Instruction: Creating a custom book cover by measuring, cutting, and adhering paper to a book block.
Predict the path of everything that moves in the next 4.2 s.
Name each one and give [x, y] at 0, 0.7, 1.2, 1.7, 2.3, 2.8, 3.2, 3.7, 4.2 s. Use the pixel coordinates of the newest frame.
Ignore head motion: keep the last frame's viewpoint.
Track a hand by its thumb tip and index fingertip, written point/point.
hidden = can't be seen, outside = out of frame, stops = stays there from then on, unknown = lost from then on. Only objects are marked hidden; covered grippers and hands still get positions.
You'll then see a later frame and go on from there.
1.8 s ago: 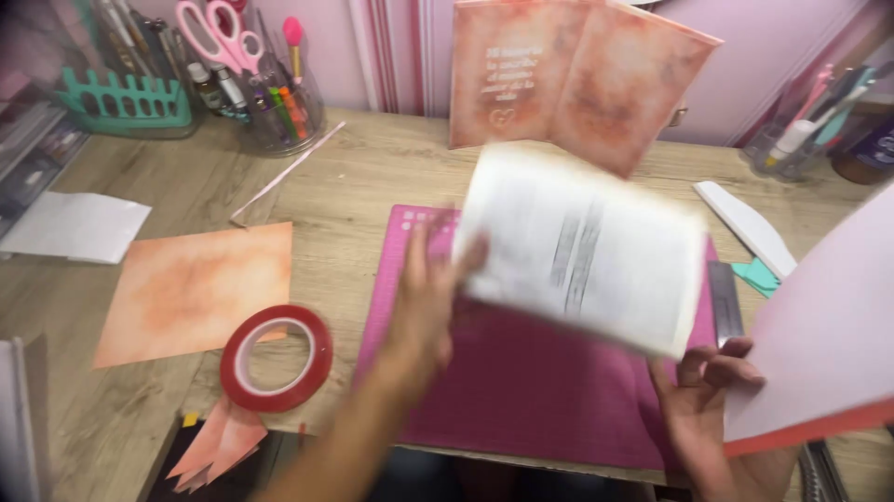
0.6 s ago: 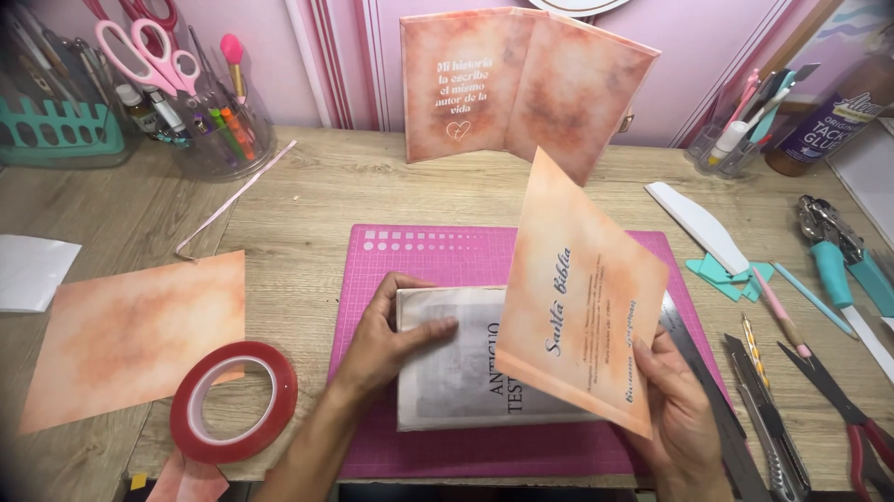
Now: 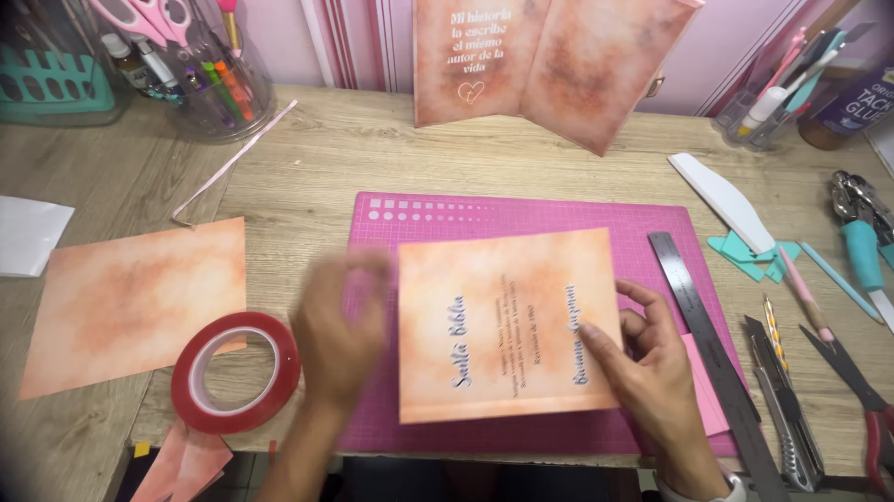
left hand: [388, 284]/[405, 283] [509, 411]/[500, 377] [500, 401]/[511, 380] [496, 392]/[513, 384] [445, 424]/[469, 404] [440, 434]/[468, 403] [441, 404]/[474, 384] [486, 403]/[509, 376] [504, 400]/[512, 377]
right hand: [584, 329]/[609, 283] [551, 394]/[541, 368] [550, 404]/[545, 375] [567, 397]/[542, 387] [561, 407]/[533, 392] [604, 411]/[587, 385] [605, 387]/[582, 366] [554, 392]/[536, 371] [569, 403]/[536, 375]

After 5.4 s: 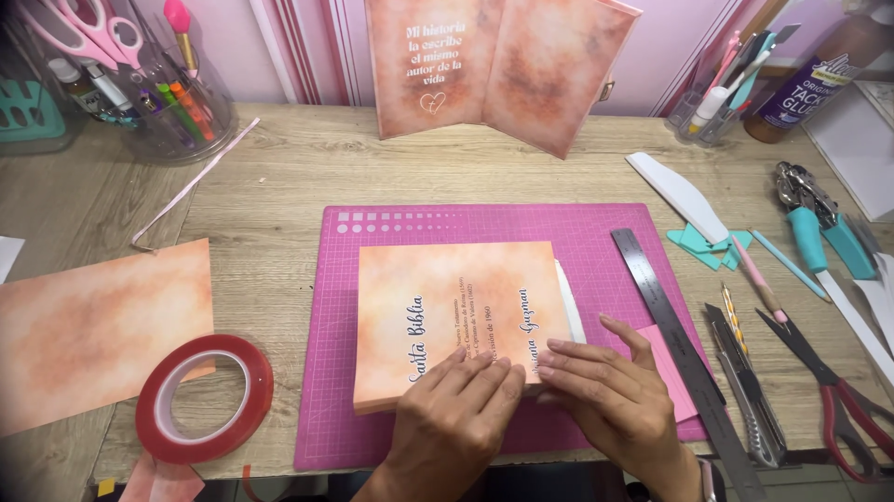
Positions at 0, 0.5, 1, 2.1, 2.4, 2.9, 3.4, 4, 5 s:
peach "Santa Biblia" printed sheet: [458, 323] [488, 318] [488, 320] [475, 321] [475, 318] [474, 317] [471, 325] [473, 329] [465, 324]
left hand: [513, 378]/[519, 370] [472, 400]/[486, 380] [474, 407]/[490, 379] [396, 358]/[361, 286] [396, 309]/[348, 243] [428, 298]/[389, 261] [428, 311]/[387, 262] [430, 317]/[391, 278] [427, 318]/[389, 268]
right hand: [558, 383]/[541, 371] [582, 380]/[567, 375] [530, 403]/[498, 383] [493, 398]/[475, 384] [477, 389]/[462, 378] [479, 390]/[450, 365] [477, 410]/[444, 390] [461, 419]/[433, 400] [446, 413]/[413, 397]

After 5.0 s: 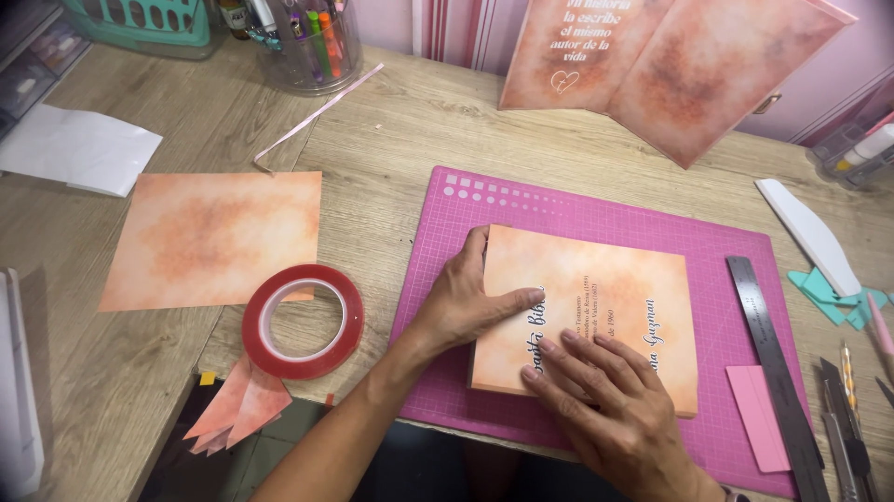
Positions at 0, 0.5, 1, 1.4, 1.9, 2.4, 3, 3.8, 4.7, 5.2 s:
thick coverless Bible book block: hidden hidden hidden hidden hidden hidden hidden [583, 405] [543, 334] [572, 328]
peach "Santa Biblia" printed sheet: [584, 315] [582, 316] [574, 309] [584, 310] [613, 316] [609, 311] [607, 312] [585, 324] [634, 295] [744, 298]
left hand: [540, 300]/[502, 240] [539, 301]/[502, 227] [518, 291]/[473, 245] [520, 291]/[489, 228] [594, 327]/[620, 293] [609, 351]/[645, 298] [608, 349]/[646, 305] [507, 429]/[485, 318] [546, 342]/[549, 272] [533, 318]/[518, 293]
right hand: [552, 399]/[524, 374] [550, 401]/[524, 375] [546, 393]/[524, 367] [553, 397]/[526, 365] [613, 407]/[576, 379] [701, 376]/[694, 362] [693, 354]/[688, 346] [640, 432]/[701, 341] [710, 367]/[697, 343] [764, 353]/[756, 327]

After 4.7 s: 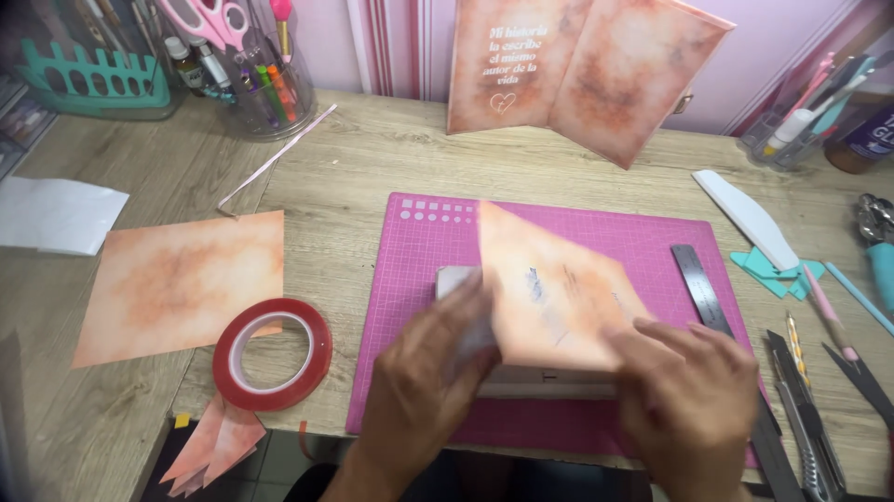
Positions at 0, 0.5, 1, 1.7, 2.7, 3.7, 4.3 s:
thick coverless Bible book block: [482, 342] [520, 334] [522, 334] [436, 113] [611, 302] [557, 345] [551, 343]
peach "Santa Biblia" printed sheet: [559, 296] [667, 286] [671, 315] [563, 339] [464, 366] stops
left hand: [489, 349]/[479, 284] [479, 329]/[470, 307] [519, 327]/[503, 314] [414, 165]/[373, 105] [454, 239]/[528, 225] [495, 321]/[482, 275] [489, 316]/[481, 273]
right hand: [643, 354]/[627, 333] [699, 335]/[692, 312] [689, 350]/[695, 321] [566, 388]/[547, 394] [722, 329]/[686, 270] [629, 308]/[636, 286] [638, 306]/[642, 281]

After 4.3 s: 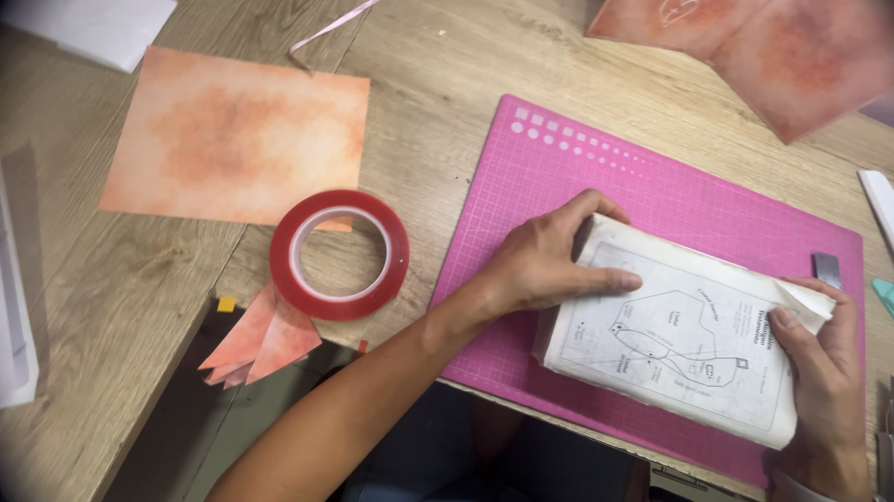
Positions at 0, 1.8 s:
thick coverless Bible book block: [670, 332] [653, 299]
left hand: [634, 289]/[617, 229] [577, 334]/[578, 260]

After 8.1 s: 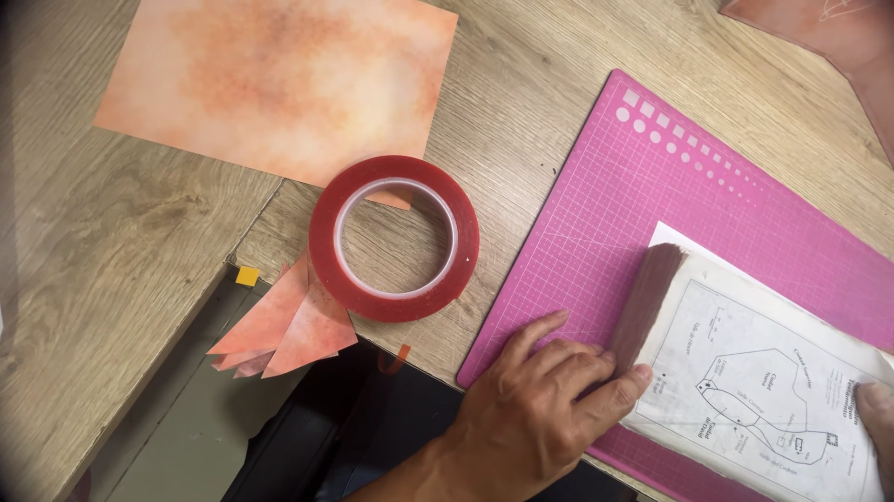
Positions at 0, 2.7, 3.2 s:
thick coverless Bible book block: [754, 390] [762, 389] [776, 403]
left hand: [619, 378]/[644, 371] [576, 390]/[655, 367] [828, 390]/[823, 279]

